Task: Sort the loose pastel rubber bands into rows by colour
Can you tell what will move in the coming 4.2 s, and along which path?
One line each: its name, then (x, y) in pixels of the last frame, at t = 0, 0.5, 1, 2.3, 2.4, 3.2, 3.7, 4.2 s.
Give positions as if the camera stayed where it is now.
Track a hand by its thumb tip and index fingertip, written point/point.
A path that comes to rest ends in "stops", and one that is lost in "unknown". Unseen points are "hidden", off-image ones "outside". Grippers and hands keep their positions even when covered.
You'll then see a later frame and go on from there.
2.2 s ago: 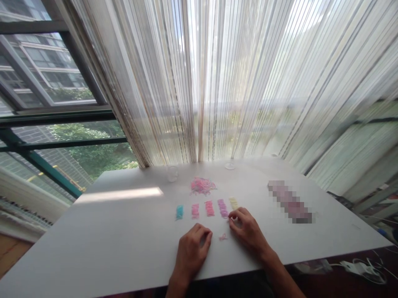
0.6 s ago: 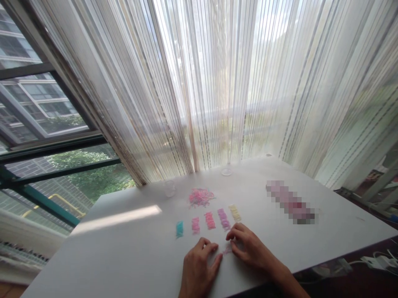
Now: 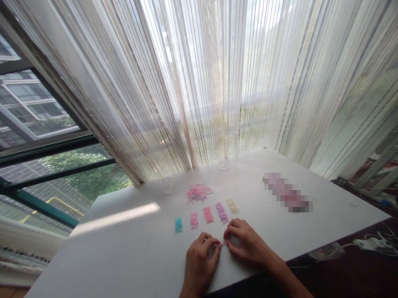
right hand: (229, 241)/(225, 242) (228, 241)/(225, 242) (227, 242)/(224, 240) (242, 215)/(240, 215) (242, 216)/(241, 218) (242, 218)/(241, 220) (242, 218)/(239, 217) (224, 243)/(218, 238)

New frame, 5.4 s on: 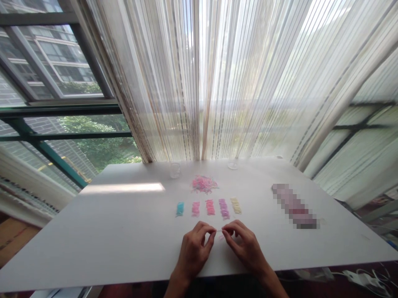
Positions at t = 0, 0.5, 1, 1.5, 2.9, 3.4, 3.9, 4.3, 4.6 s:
light pink rubber band: (219, 230) (219, 230) (218, 231) (219, 230) (196, 218) (194, 218) (196, 219) (196, 223) (197, 223)
left hand: (213, 233)/(216, 234) (215, 235)/(215, 232) (215, 235)/(216, 236) (214, 233)/(215, 235) (191, 221)/(193, 220) (188, 221)/(191, 218) (192, 222)/(194, 222) stops

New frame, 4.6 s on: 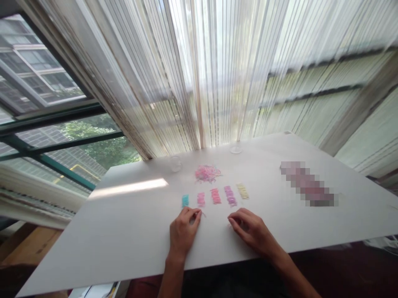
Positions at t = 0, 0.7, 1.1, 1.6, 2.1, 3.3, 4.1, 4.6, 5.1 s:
light pink rubber band: (203, 214) (203, 209) (199, 205) (200, 205) hidden hidden hidden hidden hidden
coral pink rubber band: (229, 225) (229, 225) (229, 225) (229, 225) (229, 225) (226, 217) (215, 207) (215, 202) (214, 203)
left hand: (198, 213)/(201, 212) (201, 212)/(203, 212) (195, 204)/(196, 206) (196, 204)/(196, 205) (228, 203)/(229, 204) (223, 218)/(225, 220) (211, 208)/(212, 209) (210, 201)/(213, 201) (209, 199)/(211, 199)
right hand: (232, 219)/(229, 223) (231, 220)/(228, 223) (232, 220)/(228, 223) (231, 220)/(229, 223) (248, 202)/(244, 205) (235, 217)/(230, 217) stops

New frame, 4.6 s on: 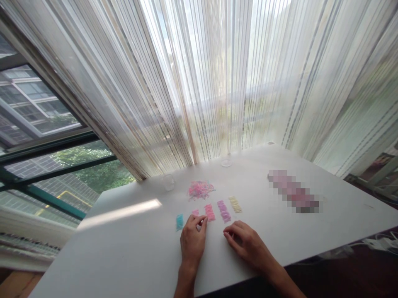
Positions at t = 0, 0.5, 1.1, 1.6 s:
left hand: (205, 219)/(207, 218) (203, 217)/(205, 217) (193, 200)/(194, 196) (207, 186)/(202, 179)
right hand: (226, 233)/(223, 236) (227, 233)/(224, 237) (228, 191)/(227, 195) (227, 178)/(226, 182)

